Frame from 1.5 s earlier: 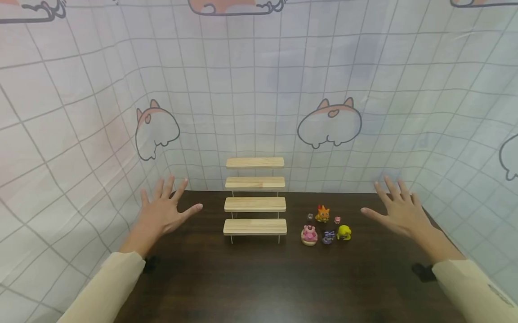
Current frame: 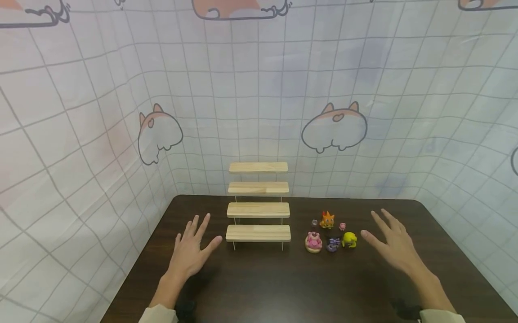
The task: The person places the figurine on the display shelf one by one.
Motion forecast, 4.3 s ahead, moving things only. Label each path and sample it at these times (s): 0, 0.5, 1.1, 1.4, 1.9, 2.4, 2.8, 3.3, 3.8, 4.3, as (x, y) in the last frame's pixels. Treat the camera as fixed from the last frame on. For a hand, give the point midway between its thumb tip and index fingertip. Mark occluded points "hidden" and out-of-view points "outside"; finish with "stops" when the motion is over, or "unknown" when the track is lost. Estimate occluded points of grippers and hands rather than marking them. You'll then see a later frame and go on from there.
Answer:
yellow figurine: (350, 240) (350, 240) (350, 240) (350, 240) (349, 238) (348, 238) (349, 237) (352, 233) (353, 228) (350, 222)
left hand: (215, 223) (217, 216) (226, 224) (228, 225) stops
right hand: (363, 218) (357, 216) (349, 221) (347, 226) (345, 231) (343, 234) (344, 232) (348, 227) (350, 223) (347, 218)

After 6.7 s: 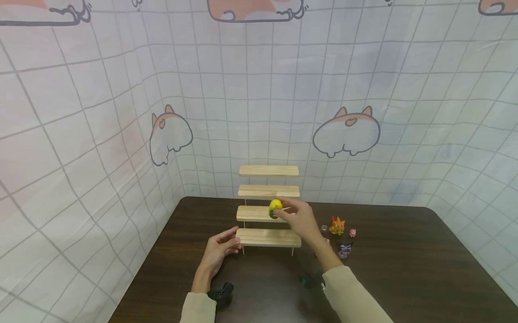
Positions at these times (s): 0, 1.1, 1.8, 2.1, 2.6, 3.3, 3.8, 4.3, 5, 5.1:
yellow figurine: (276, 208) (252, 205) stops
right hand: (274, 202) (251, 200) (248, 200) (248, 201) (248, 201) (273, 205) (312, 214) (342, 213) (349, 222) (348, 224)

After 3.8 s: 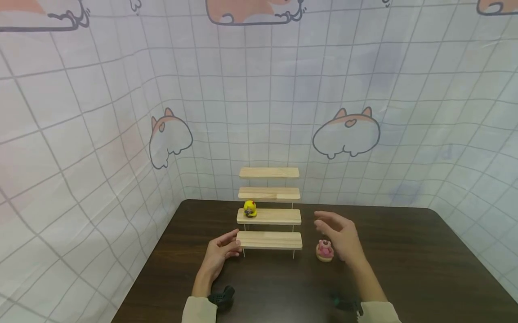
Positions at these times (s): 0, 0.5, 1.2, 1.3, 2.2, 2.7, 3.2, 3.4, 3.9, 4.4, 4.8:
purple figurine with black ears: (346, 253) (346, 253) (346, 253) (346, 253) (346, 253) (346, 253) (346, 253) (345, 252) (345, 250) (346, 244) (346, 241)
right hand: (313, 216) (343, 215) (350, 224) (349, 226) (340, 241) (339, 244) (338, 244) (338, 243) (338, 241) (339, 237) (339, 233)

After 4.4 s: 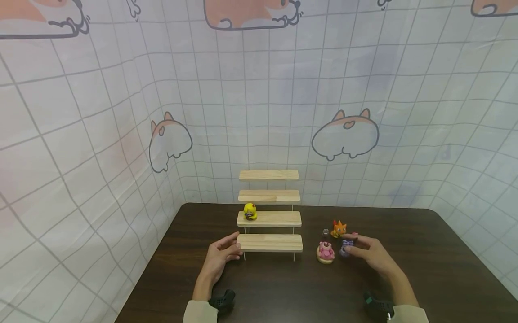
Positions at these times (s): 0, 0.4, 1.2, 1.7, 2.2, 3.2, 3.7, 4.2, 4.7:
purple figurine with black ears: (346, 246) (347, 242) (342, 238) (336, 234) (327, 232) (298, 227) (283, 217) (275, 211) (272, 211)
right hand: (339, 238) (340, 235) (336, 230) (329, 227) (320, 226) (294, 222) (279, 211) (272, 206) (269, 207)

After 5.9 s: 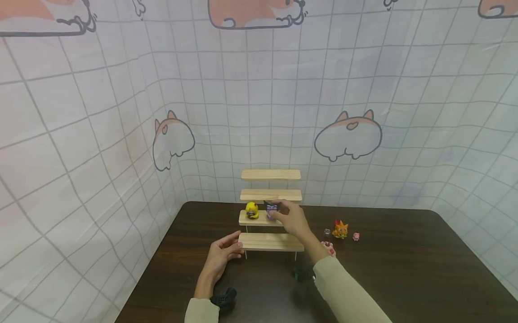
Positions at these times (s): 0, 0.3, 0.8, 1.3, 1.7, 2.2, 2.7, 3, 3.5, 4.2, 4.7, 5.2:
right hand: (269, 205) (269, 206) (271, 206) (294, 212) (316, 221) (327, 226) (327, 235) (327, 240) (325, 244) stops

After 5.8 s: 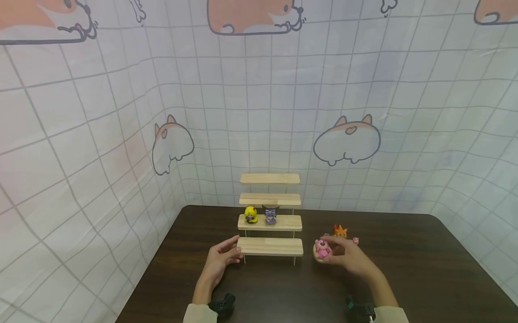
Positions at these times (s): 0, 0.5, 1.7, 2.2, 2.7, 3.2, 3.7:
pink bear figurine on a round beige base: (322, 250) (323, 244) (318, 225) (308, 223) (301, 218) (296, 217) (294, 218)
right hand: (319, 245) (320, 239) (316, 221) (305, 218) (299, 213) (294, 213) (291, 213)

